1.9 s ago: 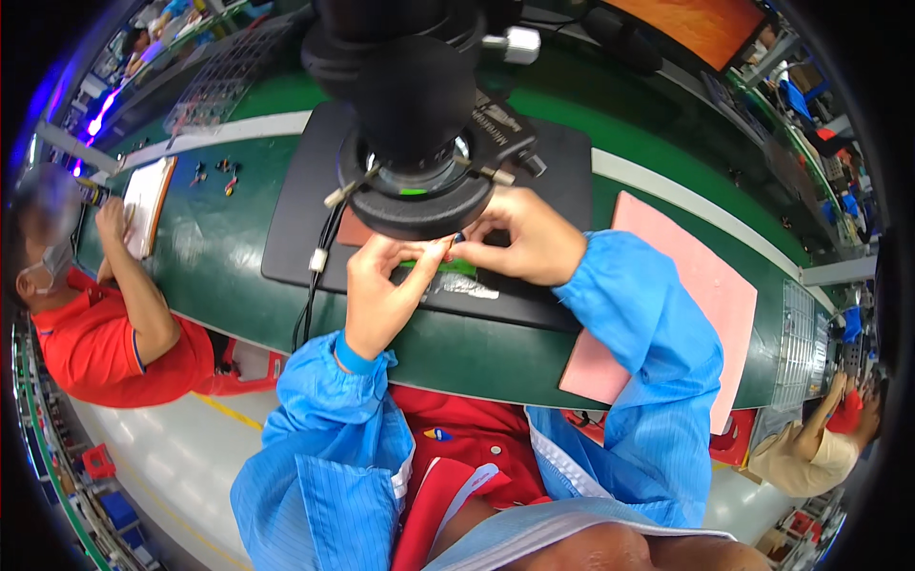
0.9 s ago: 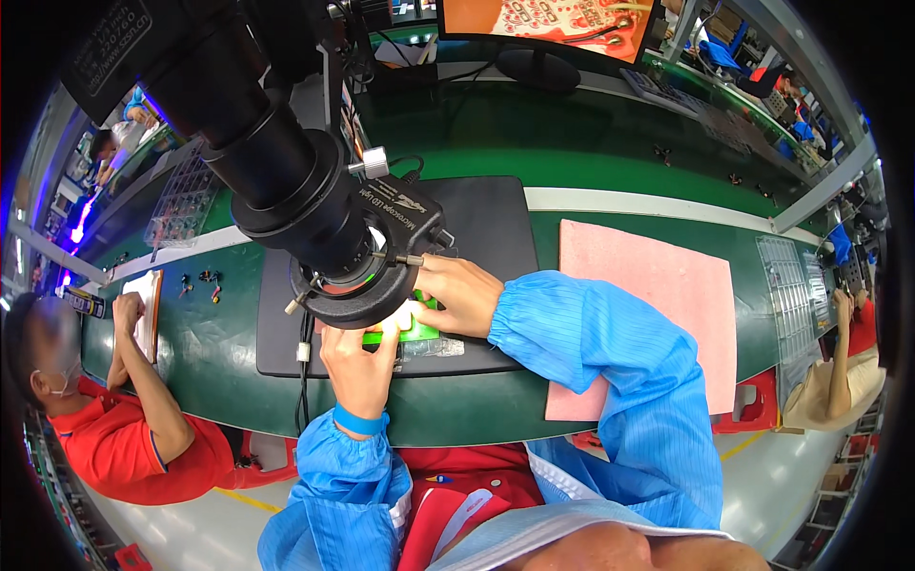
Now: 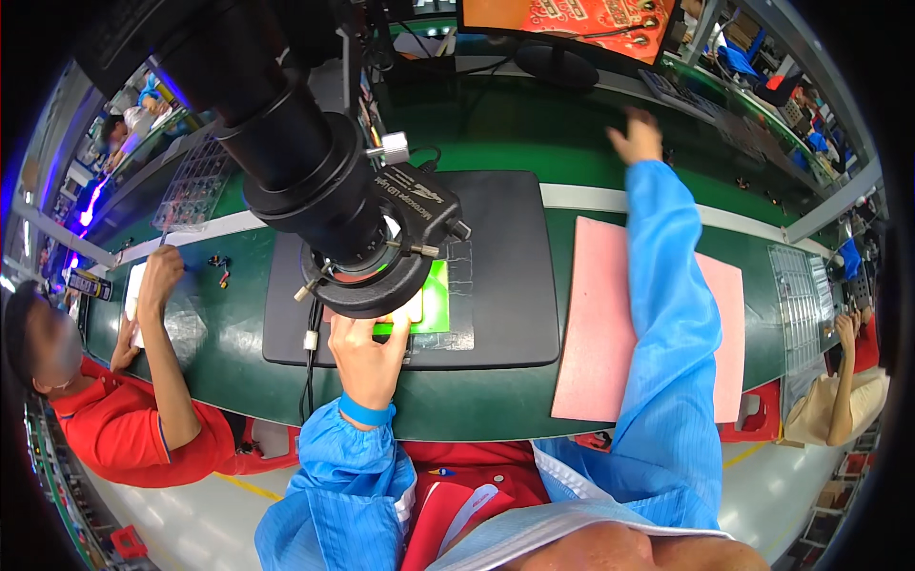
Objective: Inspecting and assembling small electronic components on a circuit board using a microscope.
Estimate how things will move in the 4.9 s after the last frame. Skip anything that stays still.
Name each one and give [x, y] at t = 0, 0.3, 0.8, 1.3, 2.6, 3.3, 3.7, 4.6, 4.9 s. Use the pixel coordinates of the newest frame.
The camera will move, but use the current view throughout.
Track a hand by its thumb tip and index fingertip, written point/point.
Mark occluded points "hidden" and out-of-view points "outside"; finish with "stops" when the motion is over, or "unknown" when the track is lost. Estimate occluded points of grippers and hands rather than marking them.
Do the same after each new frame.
small red circuit board with wires: [389, 303] [370, 310] [218, 277] [218, 277] [218, 277] [218, 277] [218, 277] hidden hidden
small red circuit board with wires: [648, 144] [644, 143] hidden hidden [392, 331] [392, 310] [390, 302] [213, 271] [213, 271]
small red circuit board with wires: [743, 184] [743, 184] [714, 150] hidden hidden hidden hidden hidden hidden
left hand: [400, 316]/[389, 308] [380, 320]/[371, 306] [249, 300]/[236, 283] [399, 317]/[386, 304] [424, 332]/[408, 309] [383, 320]/[374, 312] [381, 320]/[372, 306] [232, 301]/[227, 297] [331, 314]/[329, 299]
right hand: [609, 130]/[624, 106] [641, 150]/[638, 138] [718, 142]/[717, 143] [464, 209]/[449, 193] [418, 315]/[413, 302] [409, 302]/[402, 279] [418, 303]/[417, 290] [431, 278]/[426, 271] [425, 279]/[424, 264]

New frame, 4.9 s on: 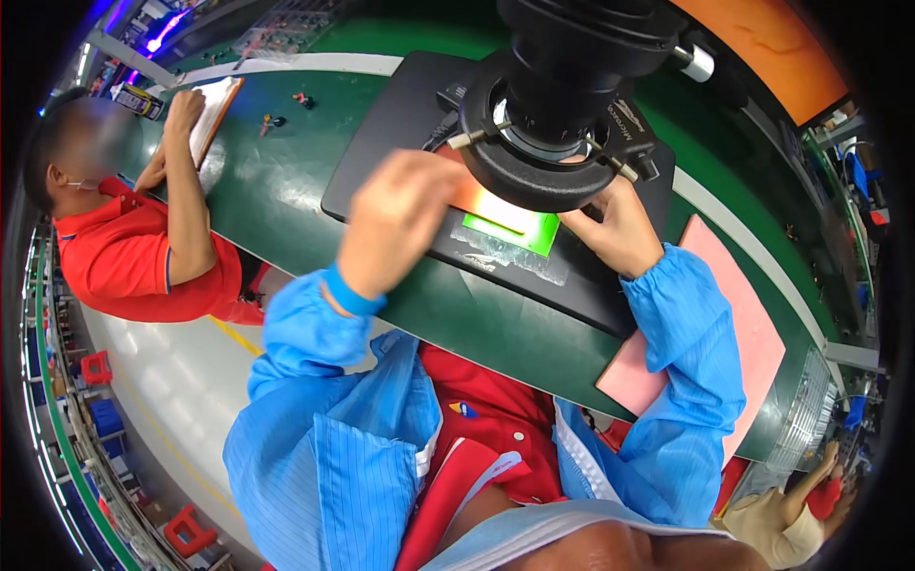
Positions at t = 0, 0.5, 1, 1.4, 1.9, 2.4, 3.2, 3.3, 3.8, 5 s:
small red circuit board with wires: hidden [557, 229] [513, 221] [490, 213] [511, 216] [287, 125] [287, 125] [287, 125] hidden hidden
small red circuit board with wires: hidden [800, 230] [800, 230] [800, 230] [775, 218] [775, 201] [562, 224] [556, 225] [549, 214] [547, 214]
left hand: [445, 190]/[450, 173] [531, 241]/[542, 224] [497, 221]/[491, 215] [484, 217]/[476, 208] [499, 213]/[489, 207] [355, 140]/[352, 121] [527, 233]/[520, 216] [521, 237]/[517, 227] [505, 230]/[502, 200] [496, 227]/[494, 202]
right hand: [556, 202]/[559, 187] [545, 239]/[544, 214] [537, 219]/[528, 192] [624, 139]/[634, 117] [774, 220]/[775, 209] [765, 187]/[766, 187] [542, 235]/[535, 217] [539, 240]/[538, 222] [523, 237]/[518, 204] [524, 223]/[519, 194]

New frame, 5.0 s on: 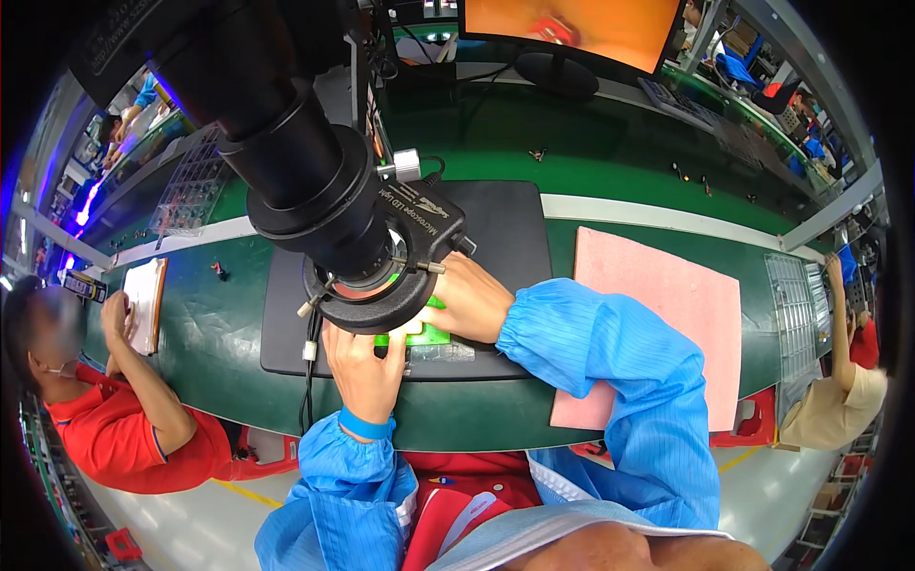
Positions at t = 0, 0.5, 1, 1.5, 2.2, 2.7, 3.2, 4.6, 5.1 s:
small red circuit board with wires: [409, 314] [390, 316] [387, 323] [295, 309] [193, 291] [193, 291] [193, 291] hidden hidden
small red circuit board with wires: [538, 154] [537, 152] [457, 245] [430, 295] [396, 329] [415, 304] [409, 315] [214, 296] [214, 296]
small red circuit board with wires: [676, 168] [676, 168] [676, 168] [676, 168] [676, 168] [676, 168] [598, 151] [401, 327] [407, 328]
left hand: [398, 332]/[386, 312] [396, 330]/[381, 309] [389, 330]/[377, 312] [251, 299]/[244, 290] [390, 332]/[384, 321] [387, 331]/[382, 317] [375, 332]/[369, 317] [401, 328]/[394, 316] [402, 326]/[393, 316]
right hand: [422, 317]/[406, 295] [534, 160]/[529, 149] [461, 250]/[449, 227] [439, 297]/[432, 289] [421, 326]/[406, 316] [532, 163]/[541, 144] [601, 157]/[592, 150] [421, 313]/[407, 299] [419, 321]/[410, 308]

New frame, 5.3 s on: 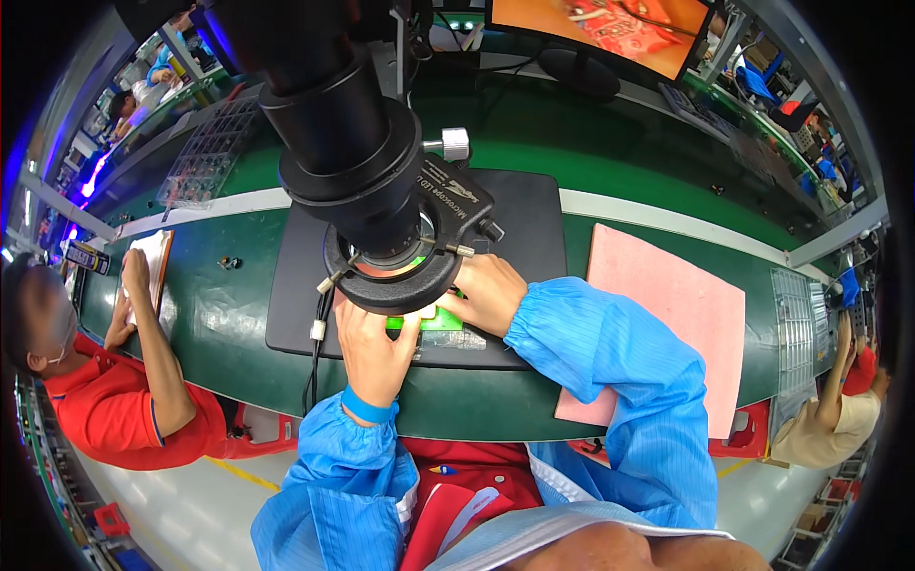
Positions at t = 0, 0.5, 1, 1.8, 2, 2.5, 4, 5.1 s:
small red circuit board with wires: [419, 307] [371, 305] [230, 261] [230, 261] [230, 261] hidden hidden hidden
small red circuit board with wires: hidden hidden [428, 312] [415, 315] [405, 317] [390, 315] [407, 314] hidden
left hand: [414, 313]/[404, 298] [379, 303]/[376, 292] [324, 299]/[323, 283] [431, 309]/[426, 297] [415, 307]/[411, 294] [403, 303]/[395, 294] [403, 312]/[395, 300] [349, 292]/[345, 290]
right hand: [435, 296]/[431, 281] [443, 292]/[436, 266] [447, 278]/[421, 257] [442, 301]/[415, 264] [432, 314]/[415, 264] [422, 313]/[412, 291] [572, 155]/[561, 151] [446, 271]/[446, 272]

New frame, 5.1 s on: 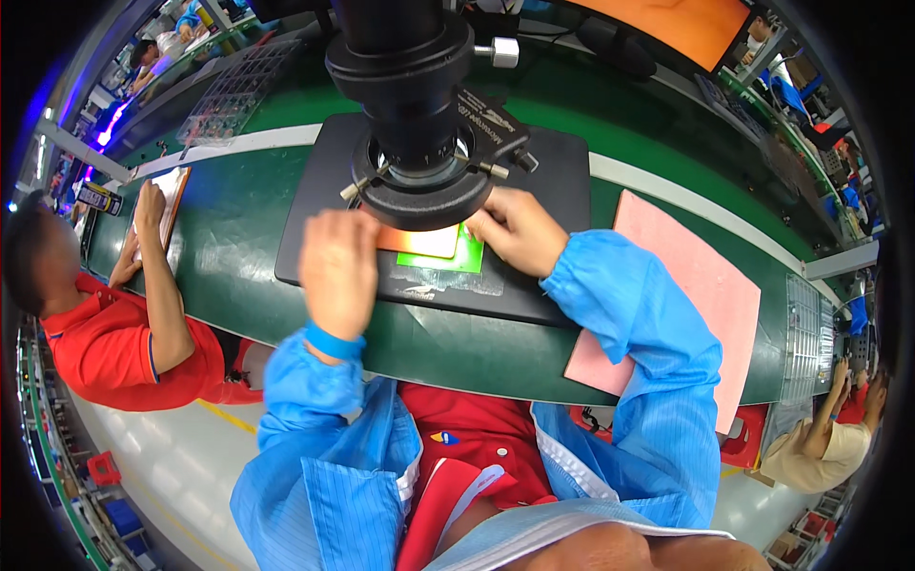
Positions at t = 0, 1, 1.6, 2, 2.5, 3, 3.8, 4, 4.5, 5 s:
small red circuit board with wires: [479, 214] [432, 243] [437, 248] [437, 242] [436, 248] [423, 243] [420, 260] [280, 195] [191, 202] hidden
left hand: [364, 228]/[360, 226] [419, 246]/[412, 244] [416, 254]/[413, 240] [416, 247]/[415, 232] [419, 247]/[415, 236] [398, 234]/[392, 226] [413, 284]/[422, 265] [279, 204]/[285, 192] [364, 235]/[365, 224] [427, 249]/[434, 235]
right hand: [466, 215]/[465, 217] [451, 247]/[452, 228] [451, 256]/[438, 227] [458, 242]/[459, 225] [443, 256]/[438, 224] [460, 235]/[455, 212] [473, 226]/[472, 211] [481, 222]/[477, 205] [689, 134]/[703, 120] [683, 144]/[682, 136]

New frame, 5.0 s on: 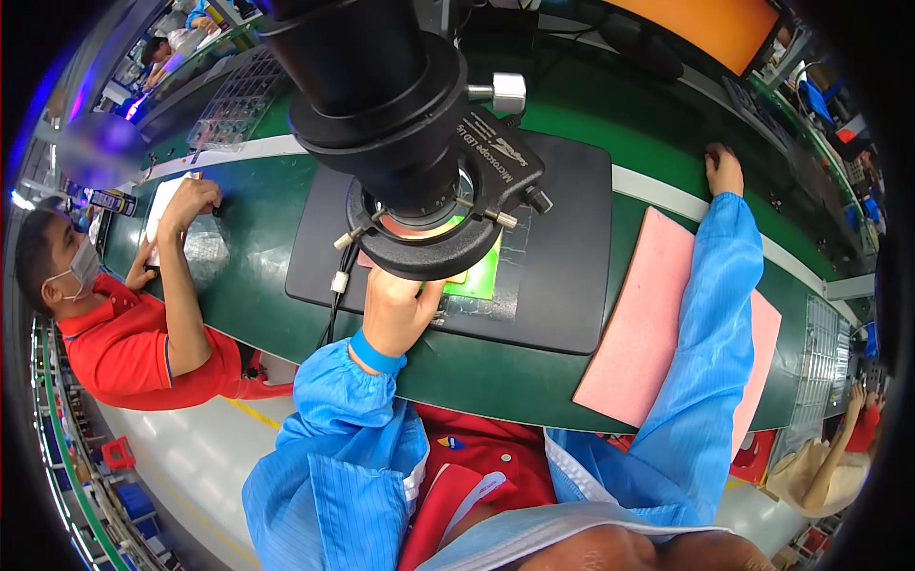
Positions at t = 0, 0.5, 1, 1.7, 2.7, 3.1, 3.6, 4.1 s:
small red circuit board with wires: [712, 151] [505, 234] [441, 274] [454, 263] [320, 231] [249, 200] [249, 200] hidden
small red circuit board with wires: hidden hidden hidden [772, 195] [727, 168] [634, 141] [475, 257] [450, 264]
left hand: [441, 268]/[448, 255] [444, 266]/[438, 251] [440, 265]/[436, 249] [437, 275]/[431, 254] [339, 234]/[333, 218] [310, 237]/[300, 212] [422, 260]/[419, 246] [428, 272]/[424, 257]
right hand: [709, 154]/[709, 145] [499, 229]/[490, 222] [465, 279]/[457, 264] [474, 267]/[467, 245] [720, 167]/[722, 155] [623, 124]/[612, 119] [474, 250]/[455, 231] [521, 174]/[519, 138]

